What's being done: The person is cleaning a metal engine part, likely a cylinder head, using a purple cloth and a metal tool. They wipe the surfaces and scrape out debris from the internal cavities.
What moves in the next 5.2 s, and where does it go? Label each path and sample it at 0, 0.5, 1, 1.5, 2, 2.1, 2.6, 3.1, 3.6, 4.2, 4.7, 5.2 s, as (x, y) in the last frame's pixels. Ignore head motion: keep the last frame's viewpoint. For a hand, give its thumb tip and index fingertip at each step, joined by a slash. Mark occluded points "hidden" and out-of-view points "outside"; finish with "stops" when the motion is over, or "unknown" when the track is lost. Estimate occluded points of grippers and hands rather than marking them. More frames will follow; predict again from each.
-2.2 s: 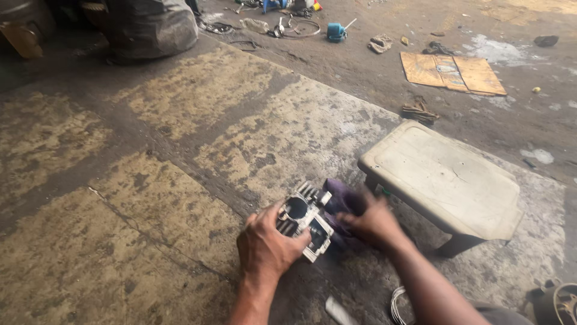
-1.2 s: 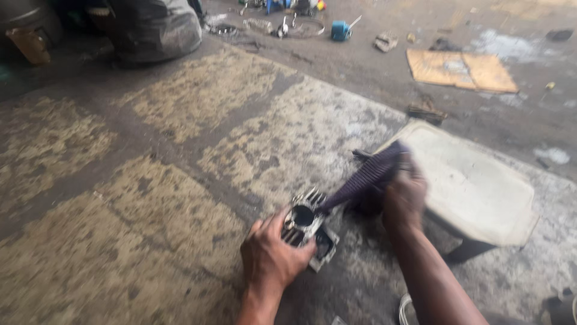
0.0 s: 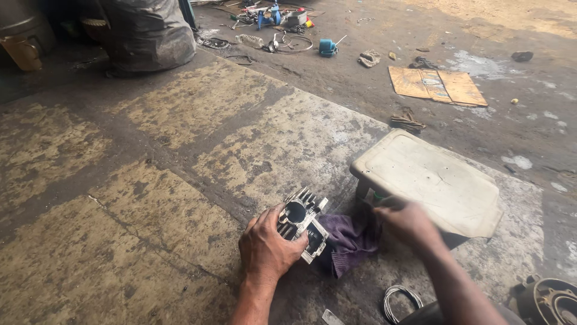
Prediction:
purple cloth: (348, 239) (348, 239) (363, 257) (377, 245) stops
dark brown narrow strip tool: hidden hidden hidden (347, 206) (320, 202) (318, 205) (314, 206) (317, 212) (314, 211) (320, 202) (326, 202) (319, 206)
left hand: (304, 233)/(279, 204) (304, 230)/(278, 204) (300, 232)/(275, 206) (304, 247)/(278, 201) stops
right hand: (371, 209)/(370, 204) (375, 240)/(382, 229) (363, 230)/(373, 233) (348, 208)/(352, 199) (325, 199)/(323, 198) (324, 202)/(321, 201) (319, 194)/(318, 195) (330, 207)/(325, 200) (322, 200)/(319, 198) (323, 195)/(322, 197) (326, 197)/(322, 194) (324, 199)/(322, 195)

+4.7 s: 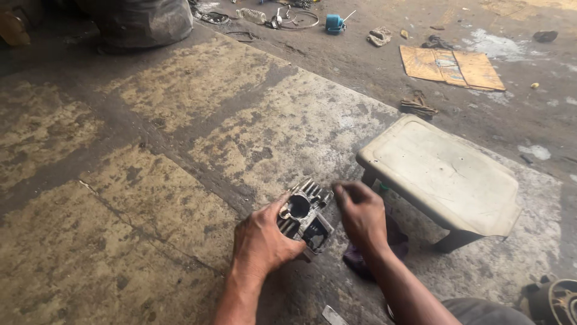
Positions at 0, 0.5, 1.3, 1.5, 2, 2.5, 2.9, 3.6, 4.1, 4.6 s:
dark brown narrow strip tool: (332, 197) (325, 201) (320, 207) (323, 206) (319, 209) (328, 214) (320, 217) (316, 219) (305, 231) (311, 233)
right hand: (332, 192)/(328, 188) (330, 194)/(328, 190) (331, 193)/(328, 190) (330, 194)/(328, 195) (328, 198)/(325, 193) (328, 211)/(326, 206) (324, 220)/(317, 216) (319, 227)/(312, 218) (317, 220)/(307, 220) (316, 221)/(313, 216)

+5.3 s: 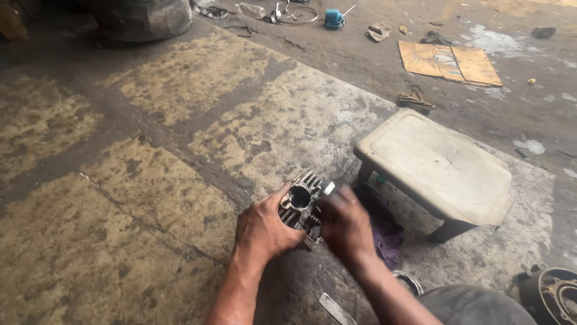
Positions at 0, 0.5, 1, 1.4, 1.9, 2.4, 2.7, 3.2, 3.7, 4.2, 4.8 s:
purple cloth: (386, 235) (386, 235) (386, 235) (386, 235) (386, 235) (386, 235) (386, 235) (356, 196) (373, 195) (379, 216) (394, 235)
dark brown narrow strip tool: (318, 209) (320, 209) (316, 220) (326, 208) (323, 212) (321, 215) (324, 265) (327, 258) (327, 258) (327, 258) (336, 239)
right hand: (321, 215)/(316, 211) (319, 215)/(312, 211) (316, 212)/(318, 210) (326, 206)/(326, 206) (324, 209)/(329, 215) (317, 209)/(324, 213) (325, 245)/(329, 247) (360, 200)/(357, 193) (355, 186)/(358, 190) (376, 227)/(379, 213) (334, 278)/(353, 271)

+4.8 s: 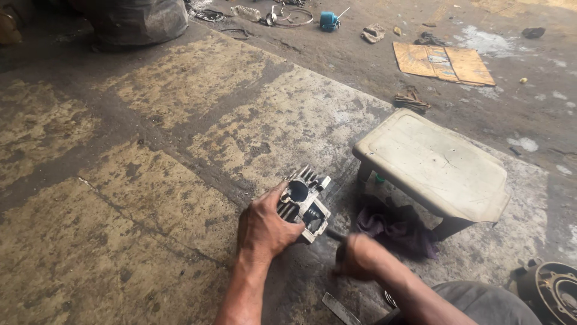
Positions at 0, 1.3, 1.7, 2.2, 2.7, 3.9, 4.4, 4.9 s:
flat silver metal blade: (341, 310) (327, 226) (321, 220) (323, 227) (314, 237) (324, 227) (324, 231) (334, 263)
right hand: (334, 275)/(353, 269) (347, 217)/(336, 217) (336, 220)/(335, 225) (338, 234)/(332, 231) (343, 225)/(337, 224) (333, 232)/(334, 236) (333, 239)/(333, 240) (332, 264)/(332, 266)

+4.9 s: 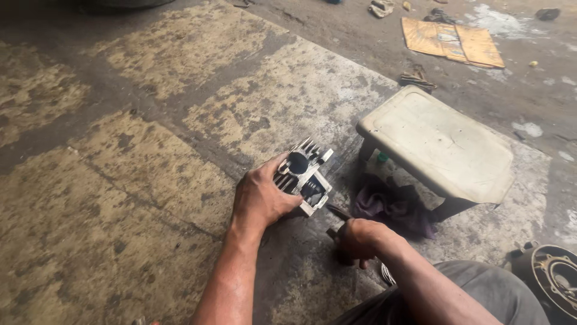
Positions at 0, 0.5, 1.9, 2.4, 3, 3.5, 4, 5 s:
purple cloth: (393, 206) (385, 186) (415, 194) stops
dark brown narrow strip tool: (339, 212) (339, 212) (308, 255) (329, 201) (330, 200) (327, 215) (330, 199) (324, 209)
flat silver metal blade: (334, 236) (311, 215) stops
left hand: (301, 197)/(283, 152) (314, 186)/(289, 155) (293, 160)/(283, 149) (299, 161)/(286, 150) (302, 161)/(286, 151) (300, 162)/(287, 150) (299, 160)/(289, 147) (297, 158)/(289, 146)
right hand: (329, 239)/(328, 240) (376, 182)/(388, 186) (321, 261)/(320, 252) (335, 192)/(339, 187) (334, 183)/(335, 187) (330, 191)/(333, 194) (331, 187)/(334, 191) (329, 186)/(331, 191)

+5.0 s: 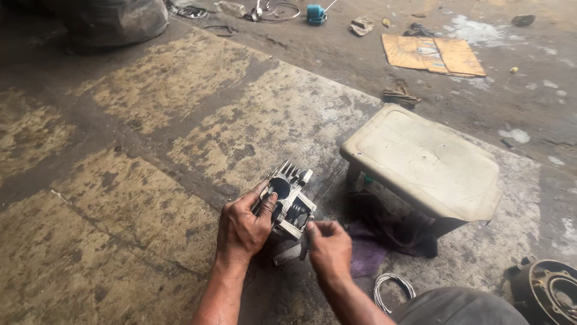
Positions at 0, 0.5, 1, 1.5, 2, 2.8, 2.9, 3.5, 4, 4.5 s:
dark brown narrow strip tool: (305, 243) (312, 220) (300, 256) (332, 299) stops
flat silver metal blade: (288, 255) (288, 255) (288, 255) (295, 255) (322, 208) (309, 224) (309, 224) (313, 221) (311, 220) (311, 225)
left hand: (272, 193)/(266, 179) (271, 194)/(264, 181) (273, 194)/(265, 180) (285, 210)/(259, 175) (283, 221)/(262, 181) stops
right hand: (313, 214)/(316, 219) (315, 204)/(317, 210) (303, 237)/(308, 242) (292, 254)/(297, 238) (332, 215)/(328, 201) (323, 209)/(331, 192) stops

